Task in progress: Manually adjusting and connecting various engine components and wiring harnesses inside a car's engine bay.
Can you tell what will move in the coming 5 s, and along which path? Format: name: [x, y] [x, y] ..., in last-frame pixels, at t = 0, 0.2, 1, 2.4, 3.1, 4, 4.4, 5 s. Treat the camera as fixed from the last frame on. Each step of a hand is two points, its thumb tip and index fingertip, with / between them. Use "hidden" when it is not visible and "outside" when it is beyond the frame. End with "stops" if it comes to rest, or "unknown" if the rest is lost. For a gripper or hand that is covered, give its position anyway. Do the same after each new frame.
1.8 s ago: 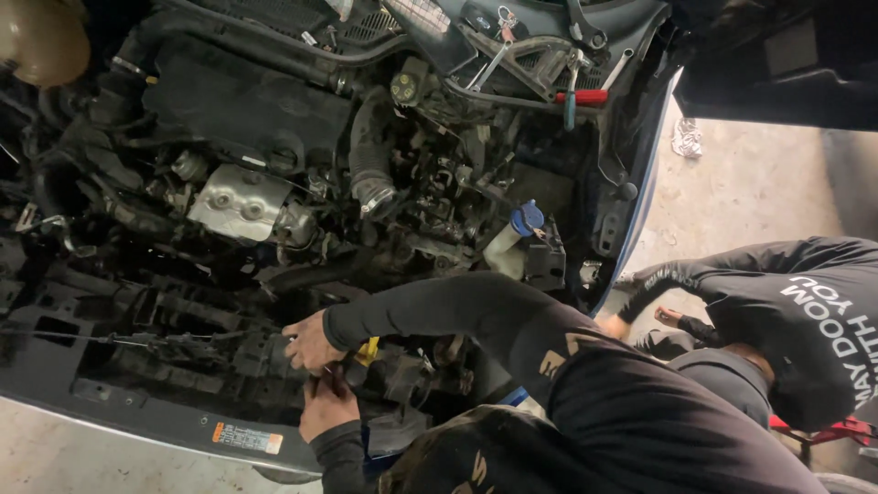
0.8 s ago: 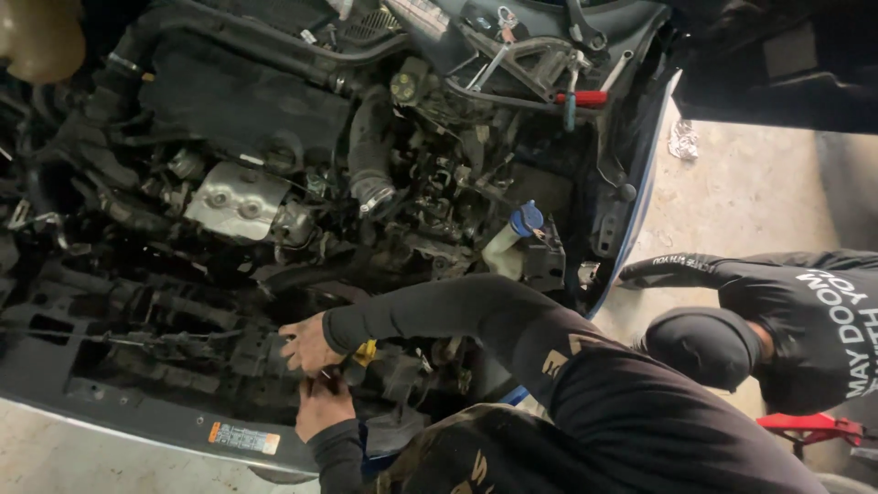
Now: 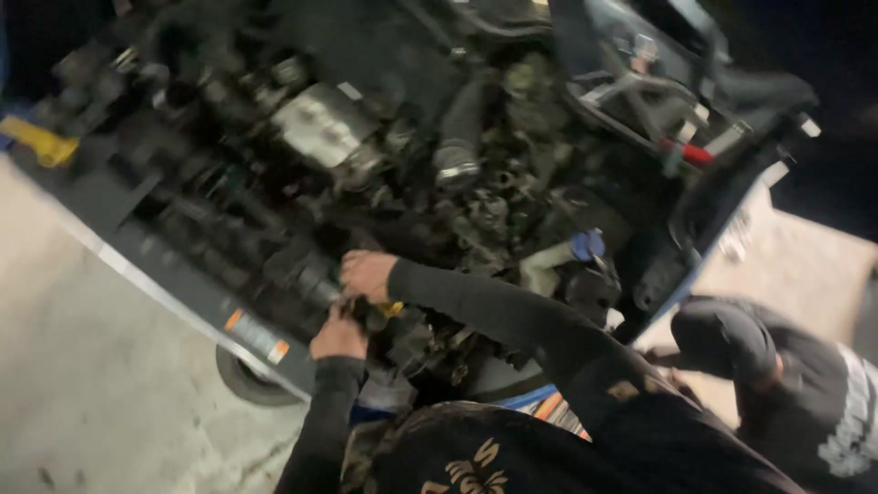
silver L-shaped hex key: [354, 307] [354, 311] [349, 315] [344, 329] [350, 329] [352, 330] [350, 332] [389, 276]
left hand: [361, 330]/[349, 318] [357, 339]/[347, 322] [358, 327]/[345, 320] [351, 353]/[343, 329] [361, 355]/[347, 334] [355, 343]/[354, 340] [352, 333]/[348, 334] [323, 305]/[335, 298]
right hand: [368, 295]/[353, 295] [373, 303]/[357, 302] [356, 303]/[349, 306] [370, 320]/[346, 319] [377, 314]/[350, 320] [361, 313]/[352, 318] [362, 311]/[353, 318] [385, 291]/[386, 283]

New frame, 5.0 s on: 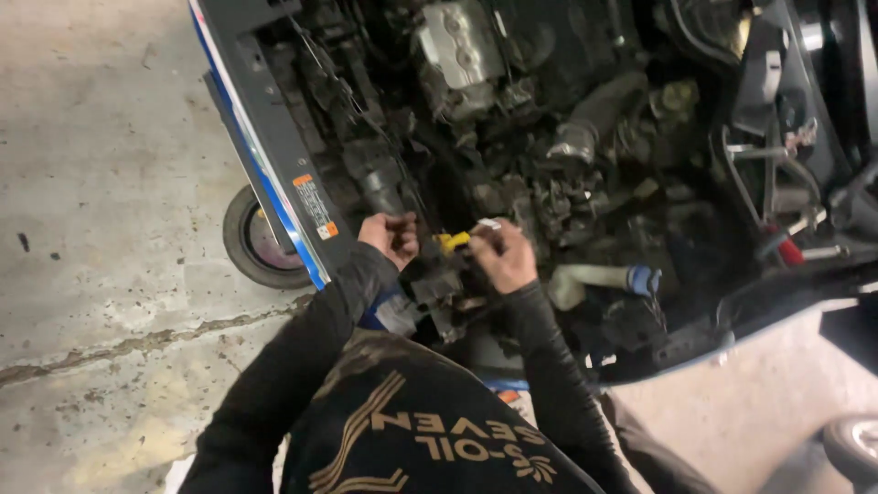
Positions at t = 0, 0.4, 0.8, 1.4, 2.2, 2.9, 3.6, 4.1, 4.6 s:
silver L-shaped hex key: [487, 226] [414, 197] [395, 192] [479, 262] [527, 183] [468, 137] [429, 124] stops
left hand: [395, 218]/[410, 217] [397, 178]/[410, 183] [406, 183]/[412, 194] [369, 271]/[374, 272] [370, 172]/[385, 184] [372, 94]/[386, 109] [384, 145]/[403, 133] stops
right hand: [478, 239]/[480, 232] [408, 211]/[411, 185] [390, 201]/[396, 185] [474, 278]/[478, 272] [516, 192]/[522, 186] [461, 144]/[468, 142] [422, 129]/[431, 121] [419, 127]/[426, 119] [418, 122]/[426, 123]

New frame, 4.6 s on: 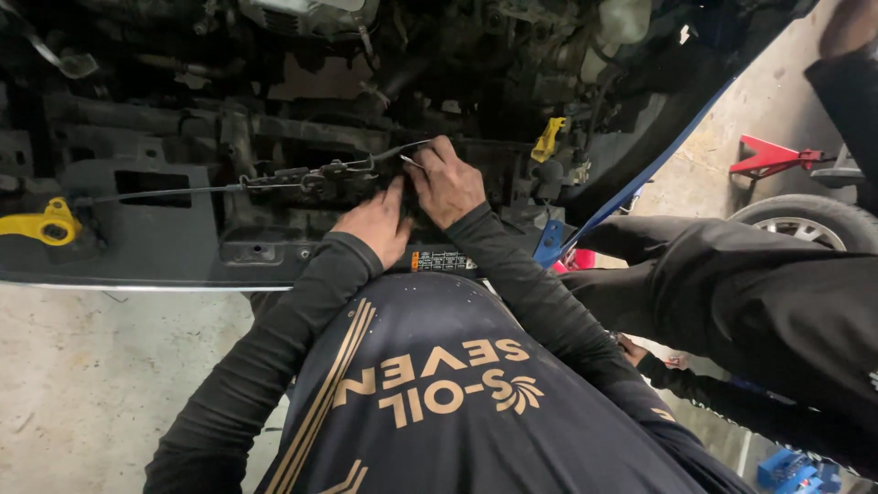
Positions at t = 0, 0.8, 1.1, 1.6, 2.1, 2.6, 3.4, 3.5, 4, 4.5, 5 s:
silver L-shaped hex key: [410, 161] [469, 140] [462, 140] [436, 154] [437, 157] [438, 164] [432, 161] [431, 163] [424, 166] [430, 163] [419, 174]
left hand: [408, 220]/[395, 176] [405, 206]/[394, 168] [415, 169]/[415, 149] [413, 171]/[412, 153] [418, 177]/[412, 139] [413, 172]/[415, 155] [408, 176]/[408, 147] [404, 179]/[404, 148] [401, 177]/[400, 148] [402, 174]/[398, 142] [408, 175]/[402, 149]
right hand: [411, 170]/[414, 160] [460, 152]/[465, 143] [451, 150]/[459, 142] [444, 165]/[445, 148] [439, 177]/[440, 138] [453, 173]/[426, 145] [458, 119]/[471, 109] outside outside [437, 170]/[442, 168] [420, 186]/[441, 199]

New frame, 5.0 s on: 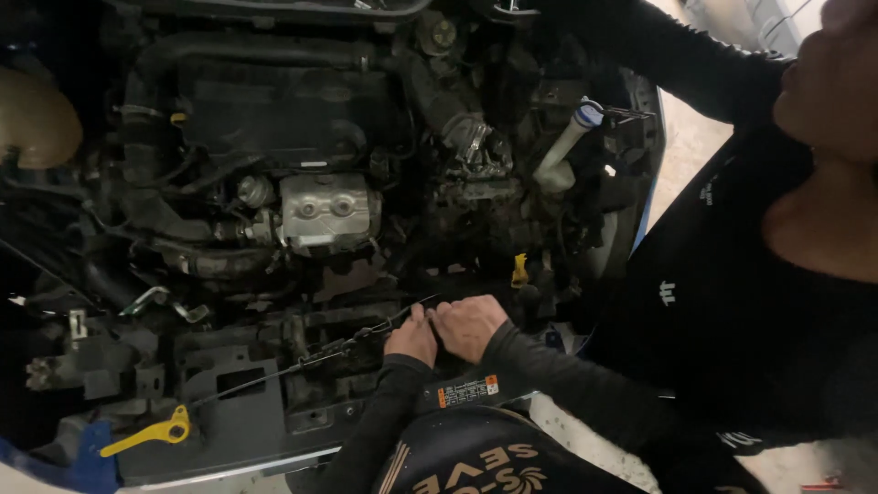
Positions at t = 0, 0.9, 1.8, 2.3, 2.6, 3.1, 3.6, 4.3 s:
left hand: [427, 323]/[417, 307] [426, 322]/[427, 308] [433, 320]/[425, 309] [433, 319]/[426, 306] [432, 324]/[427, 315] [427, 319]/[427, 324] [423, 313]/[418, 299] [413, 319]/[408, 320]
right hand: [432, 322]/[452, 327] [449, 320]/[432, 311] [445, 317]/[429, 310] [437, 315]/[435, 305] [432, 306]/[433, 300] [434, 314]/[433, 299] [426, 286]/[440, 296] [430, 308]/[424, 297]

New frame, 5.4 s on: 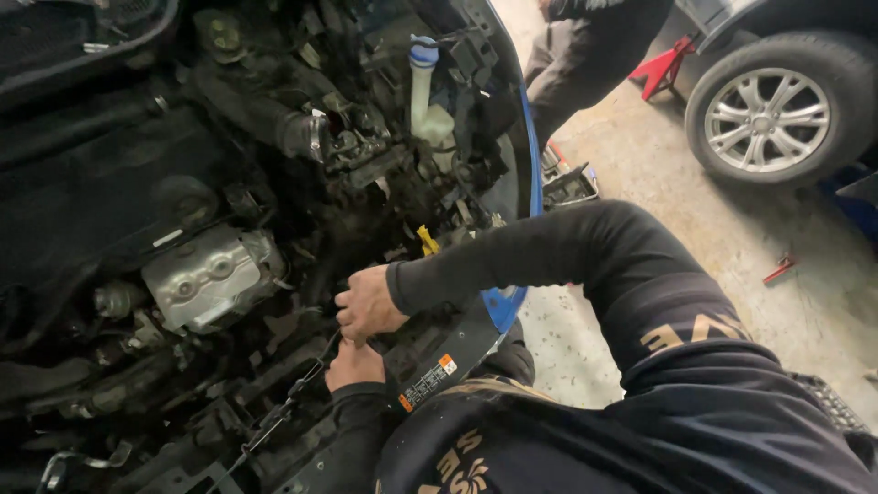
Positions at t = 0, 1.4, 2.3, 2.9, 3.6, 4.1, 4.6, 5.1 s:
silver L-shaped hex key: hidden hidden [352, 323] [395, 296] [401, 306] [446, 251] [456, 246] [380, 282]
small dark bolt: hidden hidden hidden hidden [255, 486] [300, 438] [325, 418] [326, 411]
left hand: [361, 341]/[355, 344] [367, 334]/[357, 320] [373, 330]/[361, 314] [322, 447]/[307, 419] outside/[241, 476] [303, 435]/[309, 414] [331, 410]/[326, 402] [331, 406]/[322, 398]
right hand: [369, 335]/[359, 329] [370, 315]/[344, 317] [375, 316]/[366, 308] [404, 266]/[409, 269] [385, 273]/[392, 276] [450, 216]/[455, 225] [460, 214]/[458, 211] [389, 269]/[373, 270]

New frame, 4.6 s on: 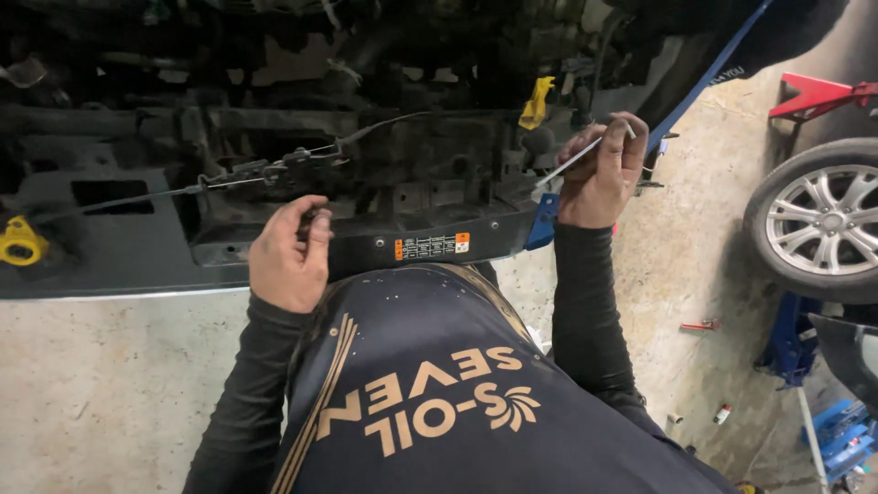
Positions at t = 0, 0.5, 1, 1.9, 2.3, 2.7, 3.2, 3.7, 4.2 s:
silver L-shaped hex key: [576, 156] [472, 124] [380, 141] [375, 141] hidden hidden hidden hidden [388, 148]
left hand: [322, 214]/[320, 201] [325, 211]/[319, 193] [379, 200]/[369, 188] [386, 186]/[380, 153] [388, 188]/[378, 152] [386, 192]/[382, 156] [388, 194]/[381, 152] [384, 195]/[379, 153] [379, 196]/[374, 155]
right hand: [621, 127]/[617, 121] [499, 120]/[476, 102] [389, 148]/[379, 135] [392, 167]/[378, 152] [376, 163]/[377, 146] [421, 163]/[376, 148] [391, 167]/[375, 144] [386, 159]/[387, 141] [403, 153]/[392, 143]

